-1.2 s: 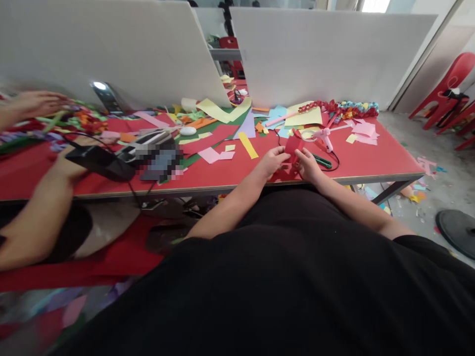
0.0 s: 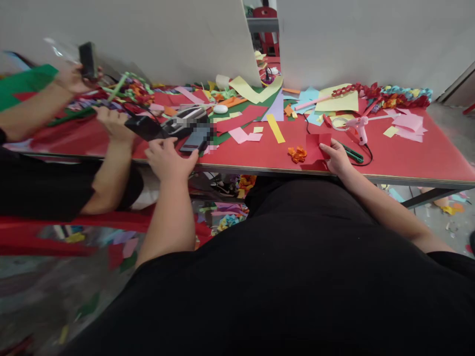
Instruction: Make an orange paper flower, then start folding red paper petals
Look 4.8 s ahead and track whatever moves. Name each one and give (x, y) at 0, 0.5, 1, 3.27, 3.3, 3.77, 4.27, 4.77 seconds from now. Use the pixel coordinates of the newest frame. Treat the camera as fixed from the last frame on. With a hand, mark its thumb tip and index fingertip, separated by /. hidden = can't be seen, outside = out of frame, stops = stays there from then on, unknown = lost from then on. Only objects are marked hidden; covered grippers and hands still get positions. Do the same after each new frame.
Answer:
red paper square: (318, 148) (318, 149) (319, 148) (286, 145) (288, 144) (287, 144) (304, 147) (304, 154)
left hand: (195, 151)/(175, 139) (205, 147)/(180, 138) (263, 153)/(264, 151) (290, 141)/(285, 145) (290, 141)/(285, 145) (288, 140)/(285, 141) (307, 147)/(307, 143) (306, 150)/(305, 146)
right hand: (320, 145)/(320, 140) (319, 146)/(319, 141) (319, 145)/(320, 140) (358, 171)/(338, 169) (358, 171)/(338, 169) (348, 132)/(344, 119) (308, 158)/(313, 144) (311, 158)/(315, 151)

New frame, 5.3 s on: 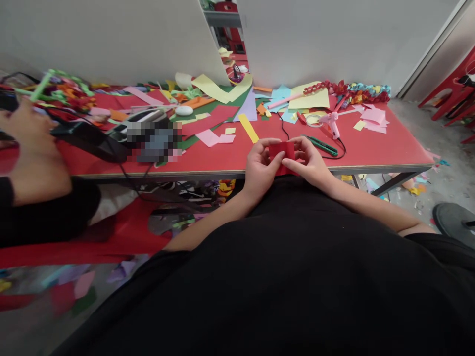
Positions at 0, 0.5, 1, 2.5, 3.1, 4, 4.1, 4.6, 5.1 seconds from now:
red paper square: (282, 156) (289, 151) (284, 150) (289, 152) (286, 151) (285, 150) (288, 149) (288, 151) (285, 145)
left hand: (286, 151)/(277, 141) (283, 154)/(279, 141) (285, 150)/(279, 148) (291, 154)/(288, 152) (290, 152)/(285, 153) (284, 149)/(281, 146) (283, 148)/(282, 145) (295, 162)/(286, 140) (279, 147)/(276, 145)
right hand: (283, 157)/(288, 148) (292, 150)/(295, 144) (293, 149)/(294, 149) (293, 148)/(299, 152) (283, 157)/(291, 153) (288, 152)/(298, 153) stops

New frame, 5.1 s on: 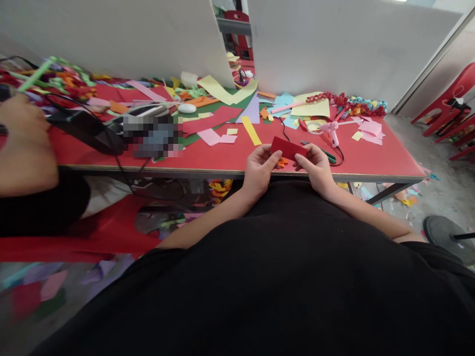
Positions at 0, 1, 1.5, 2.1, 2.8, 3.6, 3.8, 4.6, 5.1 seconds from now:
red paper square: (288, 149) (292, 157) (293, 158) (290, 155) (289, 157) (291, 155) (292, 156) (280, 150) (286, 157)
left hand: (282, 151)/(278, 149) (289, 157)/(291, 151) (299, 176)/(292, 151) (294, 162)/(286, 156) (291, 156)/(287, 156) (291, 159)/(287, 156) (291, 159)/(287, 157) (280, 155)/(273, 153) (290, 164)/(285, 157)
right hand: (294, 155)/(300, 155) (293, 157)/(294, 152) (295, 156)/(297, 153) (290, 156)/(295, 159) (286, 164)/(290, 156) (287, 162)/(290, 154) (288, 162)/(289, 154) (294, 161)/(296, 146) (289, 161)/(294, 162)

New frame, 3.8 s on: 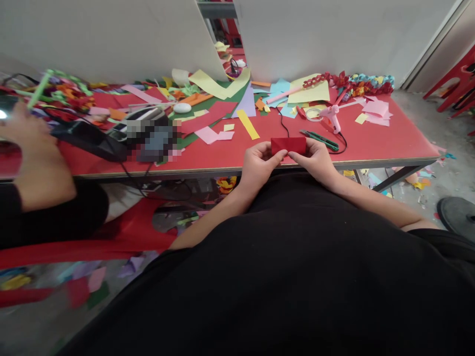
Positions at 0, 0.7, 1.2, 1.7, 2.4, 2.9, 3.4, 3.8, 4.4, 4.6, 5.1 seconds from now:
red paper square: (289, 146) (276, 141) (283, 148) (280, 150) (284, 147) (285, 144) (284, 155) (280, 152) (282, 153) stops
left hand: (288, 149)/(285, 148) (276, 146)/(270, 146) (287, 156)/(282, 149) (288, 159)/(285, 158) (277, 156)/(275, 159) (282, 151)/(278, 154) (285, 155)/(280, 154) (286, 155)/(279, 152) (285, 154)/(281, 152) (287, 161)/(284, 145) (282, 151)/(283, 147)
right hand: (285, 154)/(287, 145) (293, 152)/(294, 136) (286, 152)/(292, 153) unknown

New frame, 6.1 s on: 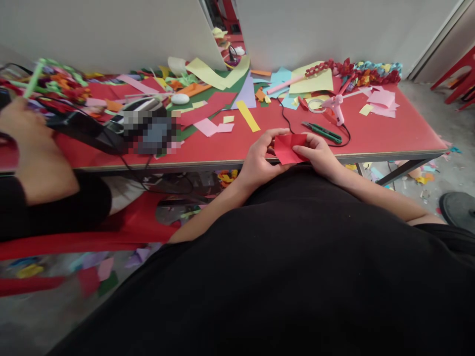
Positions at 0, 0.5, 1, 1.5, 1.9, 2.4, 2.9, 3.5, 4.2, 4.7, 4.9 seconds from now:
red paper square: (290, 148) (281, 145) (283, 145) (285, 147) (285, 145) (287, 142) (287, 142) (288, 142) (290, 139) stops
left hand: (300, 167)/(289, 132) (289, 145)/(279, 132) (290, 146)/(283, 134) (293, 148)/(285, 146) (292, 148)/(285, 146) (292, 149)/(282, 142) (292, 151)/(284, 143) (290, 151)/(282, 131) (288, 148)/(282, 135) stops
right hand: (290, 149)/(293, 142) (291, 144)/(293, 148) (291, 142)/(302, 148) (293, 139)/(303, 148) (288, 146)/(300, 148) (288, 147)/(298, 146) (287, 148)/(296, 146) (286, 147)/(298, 148) (290, 145)/(300, 144) (287, 151)/(292, 142) (288, 151)/(292, 141)

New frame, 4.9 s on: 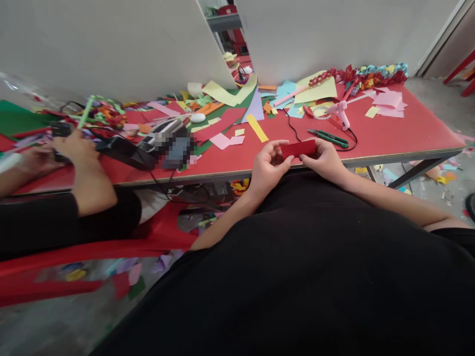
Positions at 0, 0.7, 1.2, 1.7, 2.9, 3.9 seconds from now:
red paper square: (298, 148) (294, 148) (287, 149) (290, 152) (288, 154) (293, 157)
left hand: (295, 157)/(290, 144) (289, 157)/(282, 145) (284, 158)/(279, 144) (291, 156)/(290, 152) (290, 158)/(286, 143) (293, 157)/(290, 152)
right hand: (295, 159)/(298, 150) (299, 156)/(298, 140) (301, 149)/(301, 147) (296, 153)/(304, 158) (293, 156)/(299, 159) (295, 154)/(303, 155)

